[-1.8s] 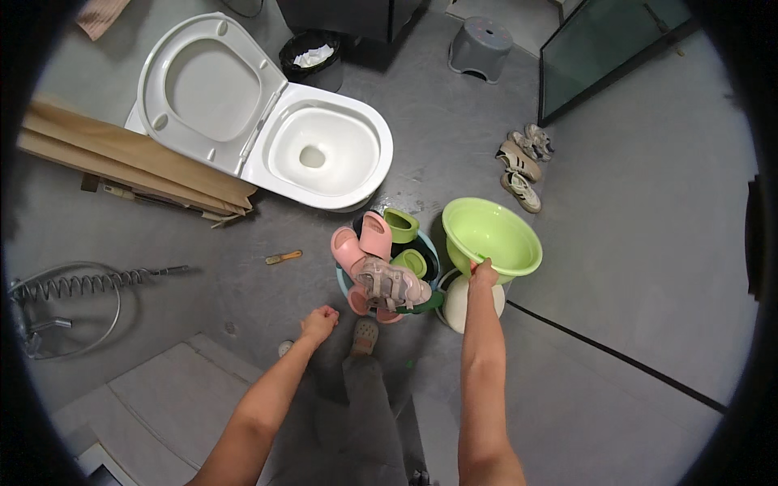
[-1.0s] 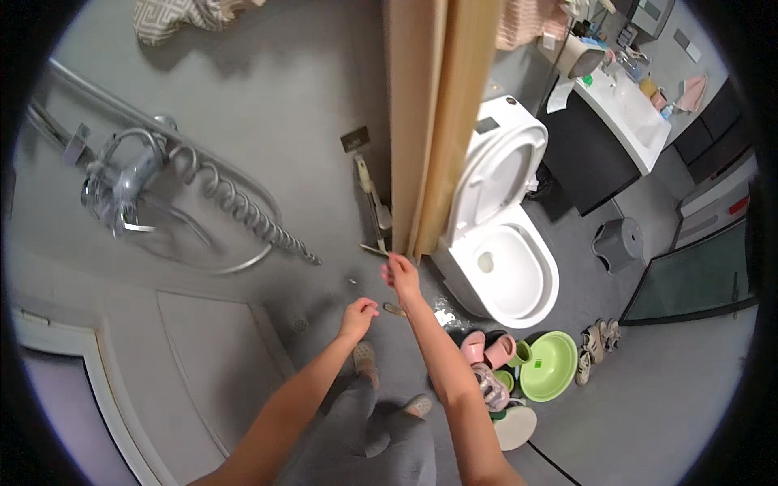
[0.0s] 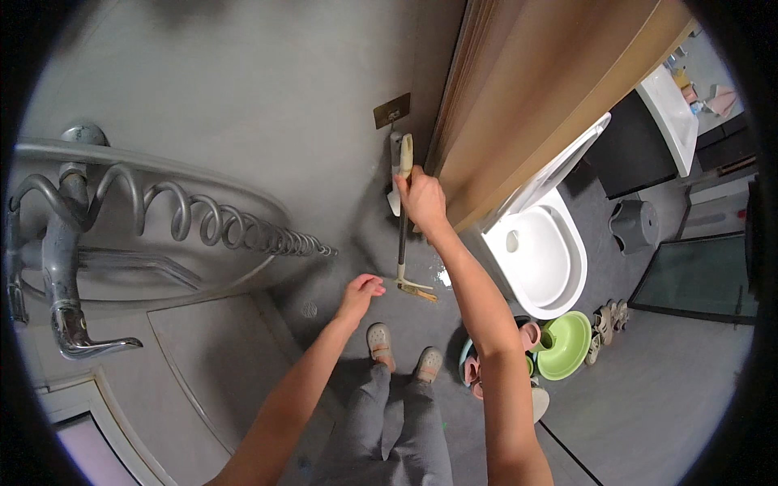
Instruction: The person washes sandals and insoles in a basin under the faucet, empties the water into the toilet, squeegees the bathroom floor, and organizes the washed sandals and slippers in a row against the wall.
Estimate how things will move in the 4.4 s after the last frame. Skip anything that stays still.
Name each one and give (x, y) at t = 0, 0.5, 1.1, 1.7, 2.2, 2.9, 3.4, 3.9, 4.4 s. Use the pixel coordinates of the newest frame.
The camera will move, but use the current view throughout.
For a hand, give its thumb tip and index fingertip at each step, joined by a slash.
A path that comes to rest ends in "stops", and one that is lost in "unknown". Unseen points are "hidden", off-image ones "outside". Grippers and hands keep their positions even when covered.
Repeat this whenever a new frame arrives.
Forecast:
long-handled floor squeegee: (404, 231) (382, 277) (385, 303) (400, 304) (408, 319) (453, 462) outside outside (439, 453)
wooden scrub brush: (419, 293) (419, 293) (419, 293) (417, 300) (464, 353) outside outside stops
left hand: (375, 279)/(380, 279) (372, 285)/(384, 287) (395, 338)/(392, 338) (414, 336)/(413, 332) (417, 331)/(412, 333) (464, 464)/(460, 465) outside outside (452, 468)/(447, 462)
right hand: (398, 174)/(412, 177) (377, 310)/(376, 291) (430, 314)/(433, 308) (425, 313)/(431, 312) (467, 378)/(473, 382) outside outside outside (425, 460)/(425, 457)

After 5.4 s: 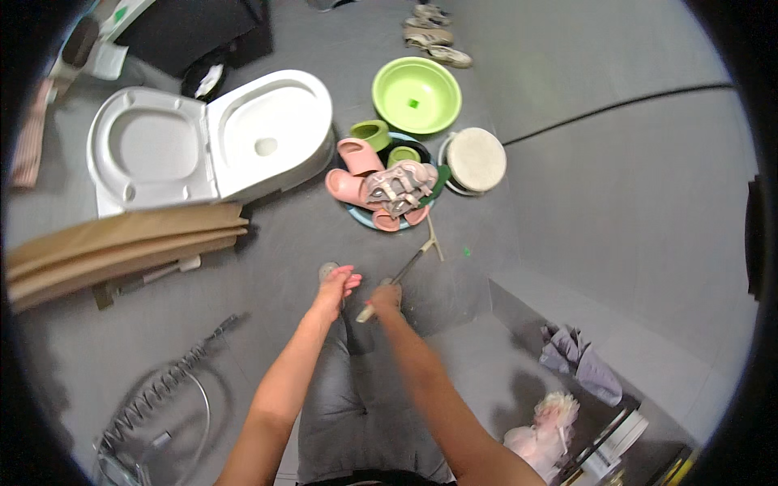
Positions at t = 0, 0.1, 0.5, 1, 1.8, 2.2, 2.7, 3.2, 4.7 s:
long-handled floor squeegee: (405, 270) (404, 269) (377, 284) (317, 272) (291, 235) (300, 271) (279, 275) (295, 240) (281, 236)
left hand: (348, 269)/(354, 266) (348, 263)/(354, 257) (287, 289)/(294, 284) (257, 301)/(263, 296) (262, 315)/(265, 308) (269, 327)/(272, 319) (294, 353)/(296, 345) (316, 356)/(315, 348) (359, 353)/(359, 346)
right hand: (372, 298)/(381, 295) (362, 283)/(375, 285) (362, 302)/(362, 305) (310, 290)/(310, 295) (290, 270)/(300, 258) (308, 284)/(312, 275) (300, 309)/(294, 303) (326, 218)/(314, 215) (275, 246)/(276, 248)

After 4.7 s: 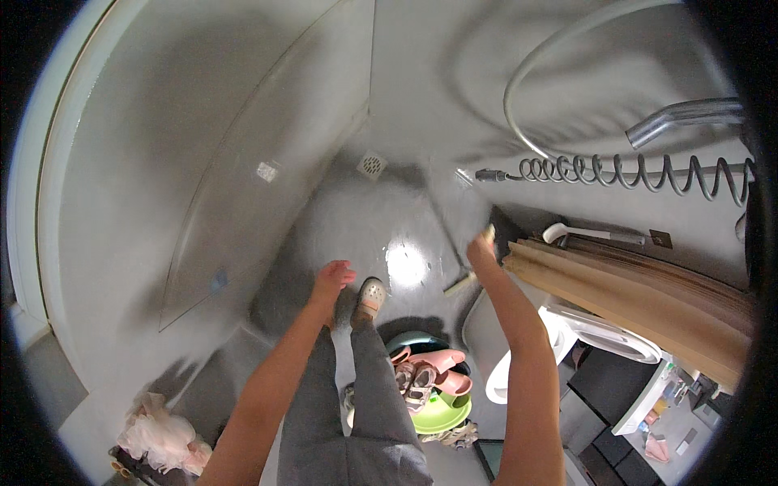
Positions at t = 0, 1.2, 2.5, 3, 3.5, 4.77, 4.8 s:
long-handled floor squeegee: (474, 267) (330, 258) (328, 202) (302, 330) (364, 178) (378, 131) (382, 134)
left hand: (334, 267)/(337, 265) (271, 303)/(277, 299) (272, 305)/(277, 298) (263, 315)/(269, 307) (307, 273)/(312, 267) (293, 219)/(300, 220) (293, 219)/(301, 221)
right hand: (472, 252)/(470, 250) (346, 235)/(345, 230) (351, 185)/(351, 181) (323, 307)/(325, 304) (394, 168)/(394, 165) (407, 134)/(408, 132) (417, 139)/(419, 136)

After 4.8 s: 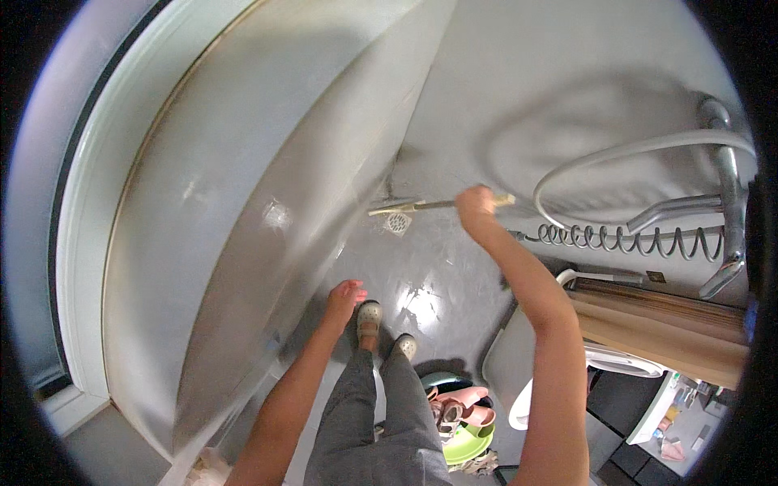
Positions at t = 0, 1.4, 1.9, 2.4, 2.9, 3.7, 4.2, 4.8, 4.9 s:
long-handled floor squeegee: (439, 204) (485, 287) (548, 287) (557, 276) (553, 286) (575, 264) (575, 264) (575, 264) hidden
left hand: (358, 279)/(362, 280) (386, 289)/(390, 286) (439, 315)/(441, 313) (475, 308)/(476, 307) (512, 307)/(515, 304) (528, 352)/(527, 351) (475, 430)/(472, 428) (462, 424)/(459, 421) (461, 435)/(458, 432)
right hand: (468, 206)/(469, 204) (524, 307)/(525, 302) (574, 291)/(574, 289) (593, 280)/(590, 277) (587, 281)/(585, 279) (532, 364)/(537, 359) (419, 441)/(418, 439) (385, 433)/(368, 438) (371, 436)/(353, 439)

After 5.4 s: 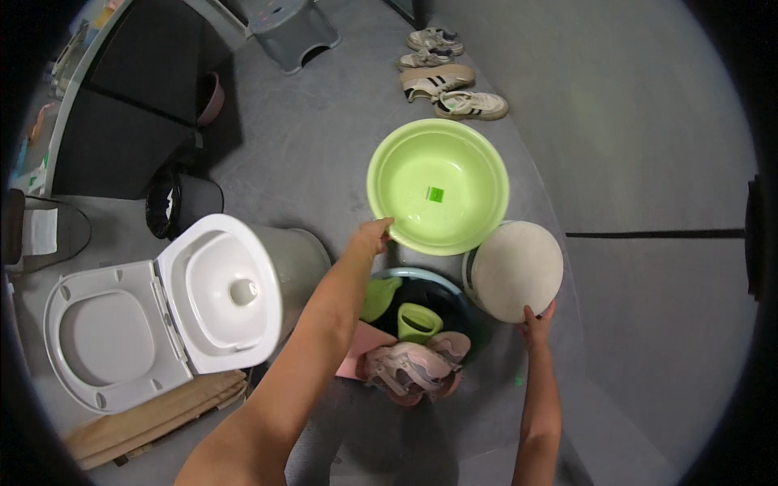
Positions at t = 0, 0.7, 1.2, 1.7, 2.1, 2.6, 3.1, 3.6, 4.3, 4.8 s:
light green plastic basin: (438, 186) (323, 109) (508, 423) (463, 450) stops
white bucket with round cream lid: (514, 271) (329, 210) (222, 177) (222, 177) (222, 177) (222, 177) hidden hidden hidden hidden
pale pink strapped sandal: (407, 368) (407, 368) (407, 368) (407, 368) (407, 368) (485, 360) (556, 453) (555, 464) (554, 459) (550, 428)
left hand: (395, 211)/(391, 214) (277, 180)/(287, 181) (477, 383)/(476, 359) (451, 431)/(453, 423) (437, 376)/(438, 359) (471, 357)/(471, 339) (569, 407)/(588, 389) (546, 424)/(552, 414) (547, 428)/(546, 423) (561, 390)/(566, 404)
right hand: (527, 306)/(549, 294) (400, 198)/(407, 195) (463, 447)/(464, 445) (423, 461)/(426, 459) (481, 417)/(481, 411) (520, 357)/(523, 349) (551, 421)/(569, 398) (564, 438)/(583, 433) (571, 429)/(576, 415) (541, 416)/(561, 415)

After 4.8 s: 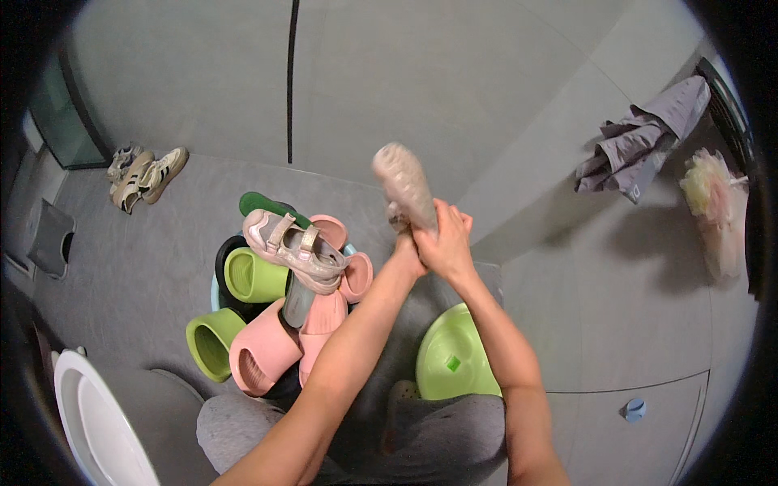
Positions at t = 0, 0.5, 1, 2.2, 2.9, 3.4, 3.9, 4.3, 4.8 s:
pale pink strapped sandal: (408, 194) (420, 197) (408, 174) (432, 185) stops
pale pink strapped sandal: (293, 249) (293, 249) (293, 249) (295, 244) (428, 234) (428, 232) (418, 242) (411, 248) (407, 250)
left hand: (413, 204)/(440, 205) (399, 198)/(412, 197) (394, 211)/(379, 199) (327, 260)/(285, 259) (431, 258)/(436, 245) (401, 245)/(417, 238) (417, 246)/(425, 239) (404, 242)/(413, 234) (403, 240)/(410, 236)
right hand: (420, 225)/(434, 202) (420, 226)/(430, 203) (407, 201)/(413, 188) (320, 241)/(324, 237) (457, 270)/(452, 236) (448, 271)/(457, 229) (424, 284)/(443, 241) (421, 285)/(436, 256) (421, 283)/(432, 261)

